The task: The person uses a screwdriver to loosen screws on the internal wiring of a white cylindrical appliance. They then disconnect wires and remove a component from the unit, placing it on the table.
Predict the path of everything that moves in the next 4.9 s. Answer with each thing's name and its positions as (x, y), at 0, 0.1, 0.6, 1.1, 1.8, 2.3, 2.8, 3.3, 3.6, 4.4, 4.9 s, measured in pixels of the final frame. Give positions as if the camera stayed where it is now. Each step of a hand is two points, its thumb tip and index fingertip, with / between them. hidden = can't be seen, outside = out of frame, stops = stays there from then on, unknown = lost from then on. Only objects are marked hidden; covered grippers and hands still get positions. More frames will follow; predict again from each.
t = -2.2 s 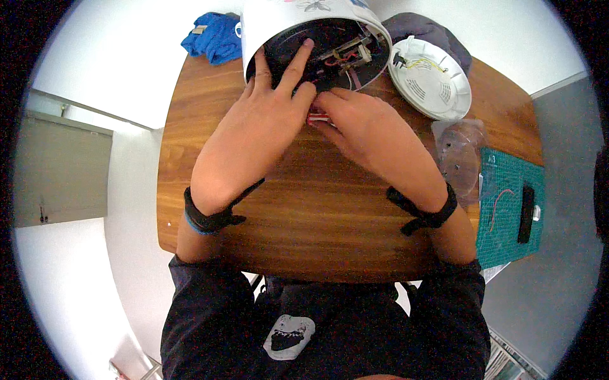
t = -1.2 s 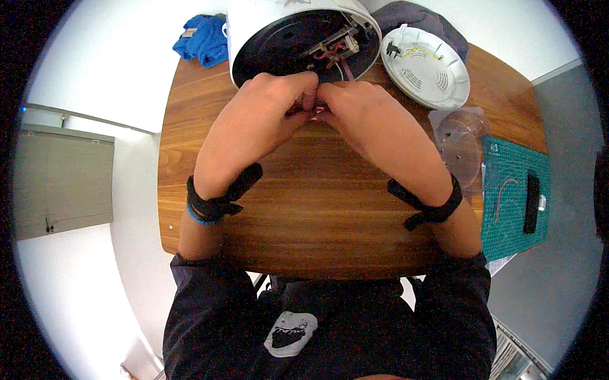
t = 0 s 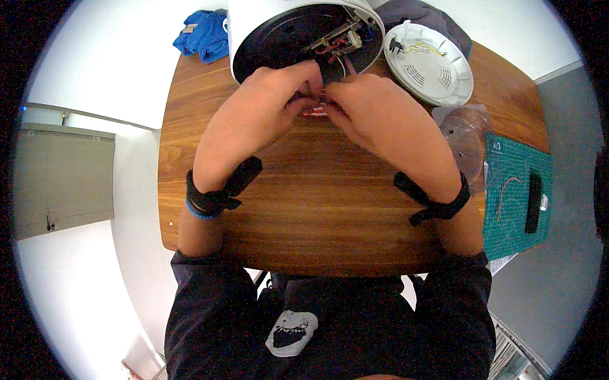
flag-patterned screwdriver: (318, 111) (318, 111) (318, 111) (318, 111) (318, 111) (319, 122) (340, 123) (347, 110) (383, 79) (374, 47) (356, 47)
metal lever switch assembly: (340, 40) (340, 40) (340, 40) (340, 40) (340, 40) (339, 41) (335, 81) (337, 83) (340, 83) stops
left hand: (312, 101)/(312, 90) (313, 106)/(314, 96) (333, 113)/(334, 106) (337, 114)/(335, 103) (307, 83)/(300, 75) (315, 71)/(313, 55) (309, 79)/(309, 63) (312, 82)/(322, 58) (316, 89)/(330, 61) (320, 96)/(345, 71) (322, 95)/(344, 72)
right hand: (331, 111)/(337, 102) (337, 115)/(345, 108) (374, 108)/(370, 100) (452, 120)/(454, 114) (367, 122)/(360, 104) (350, 134)/(350, 118) (378, 127)/(375, 114) (381, 123)/(376, 88) (416, 84)/(413, 53) (398, 54)/(405, 36) (387, 60)/(391, 45)

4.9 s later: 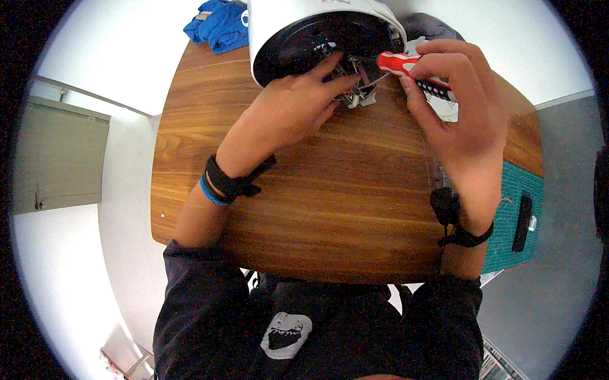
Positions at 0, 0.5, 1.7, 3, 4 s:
flag-patterned screwdriver: (402, 65) (400, 67) (391, 82) stops
left hand: (335, 101)/(359, 80) (331, 100)/(350, 75) (333, 96)/(344, 56) (332, 97)/(346, 62) (333, 97)/(343, 65)
right hand: (411, 77)/(420, 64) (412, 80)/(419, 69) (393, 105)/(401, 71) (431, 123)/(401, 98) (425, 130)/(400, 101)

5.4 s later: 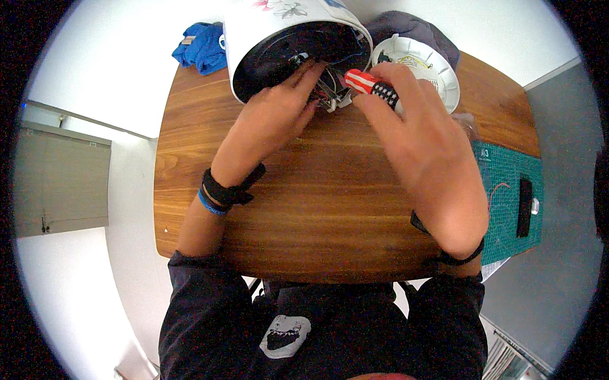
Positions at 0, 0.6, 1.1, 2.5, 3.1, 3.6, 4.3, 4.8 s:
flag-patterned screwdriver: (364, 83) (360, 85) (353, 95) (358, 106) (352, 114) (352, 115) (348, 119) (342, 121)
left hand: (313, 104)/(321, 62) (314, 102)/(319, 65) (299, 97)/(316, 65) (319, 76)/(316, 69) (314, 79)/(316, 69) (309, 78)/(314, 68) (305, 88)/(307, 76) (303, 87)/(308, 77)
right hand: (390, 126)/(365, 99) (390, 132)/(362, 100) (371, 140)/(363, 127) (365, 160)/(367, 157) (362, 170)/(366, 167) (361, 170)/(366, 165) (359, 174)/(363, 169) (361, 183)/(358, 171)

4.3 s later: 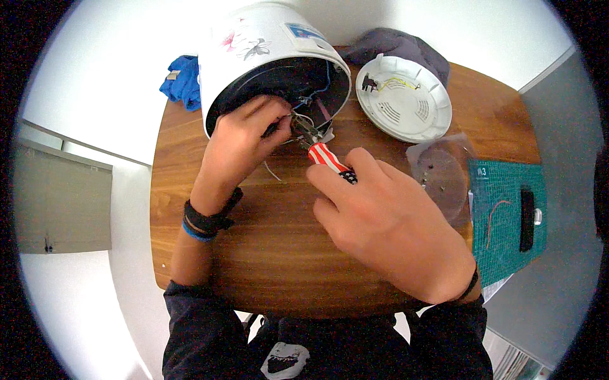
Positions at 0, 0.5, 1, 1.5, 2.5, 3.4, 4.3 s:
flag-patterned screwdriver: (326, 159) (312, 163) (283, 204) (289, 186) (298, 183) (301, 185) (292, 179)
metal lever switch assembly: (312, 132) (312, 132) (312, 132) (312, 132) (312, 132) (312, 132) (301, 125)
right hand: (341, 216)/(346, 211) (343, 227)/(339, 215) (317, 244)/(316, 235) (327, 223)/(321, 217) (331, 216)/(316, 209) (318, 218)/(318, 213) (310, 155)/(313, 139)

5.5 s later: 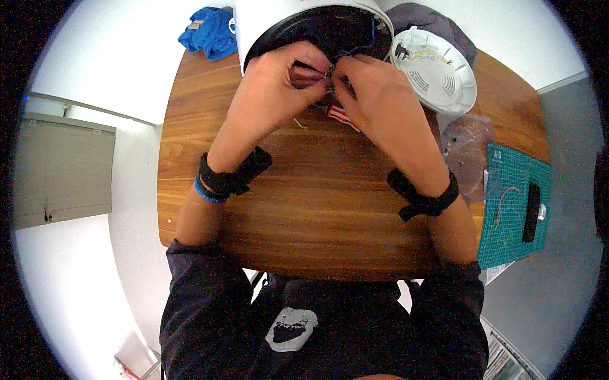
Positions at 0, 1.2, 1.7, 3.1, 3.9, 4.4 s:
metal lever switch assembly: (330, 74) (327, 62) (327, 63) (337, 85) (327, 75) hidden
left hand: (321, 83)/(322, 68) (322, 80)/(317, 75) (320, 82)/(319, 78) (323, 82)/(326, 62) (321, 62)/(320, 54) (352, 116)/(369, 104)
right hand: (338, 82)/(343, 75) (336, 86)/(342, 74) (338, 84)/(342, 73) (341, 82)/(347, 74) (341, 90)/(342, 81) (381, 113)/(381, 94)

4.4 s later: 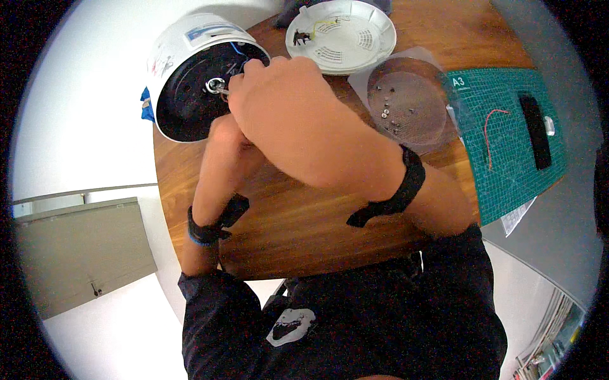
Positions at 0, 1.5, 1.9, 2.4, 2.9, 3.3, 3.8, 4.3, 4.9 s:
metal lever switch assembly: hidden (252, 102) (249, 107) (239, 107) (252, 102) (248, 102) (236, 85) (209, 76) (205, 68)
left hand: (265, 126)/(272, 109) (237, 126)/(240, 108) (240, 132)/(241, 103) (226, 151)/(230, 116) (169, 103)/(150, 76) (164, 120)/(152, 74) (154, 121)/(135, 84) (150, 125)/(131, 91) (141, 125)/(124, 97)
right hand: (265, 118)/(257, 101) (286, 136)/(279, 126) (288, 130)/(280, 118) (299, 129)/(286, 118) (284, 126)/(282, 111) (271, 119)/(267, 86) (251, 96)/(251, 69) (216, 79)/(211, 60) (223, 66)/(201, 46)

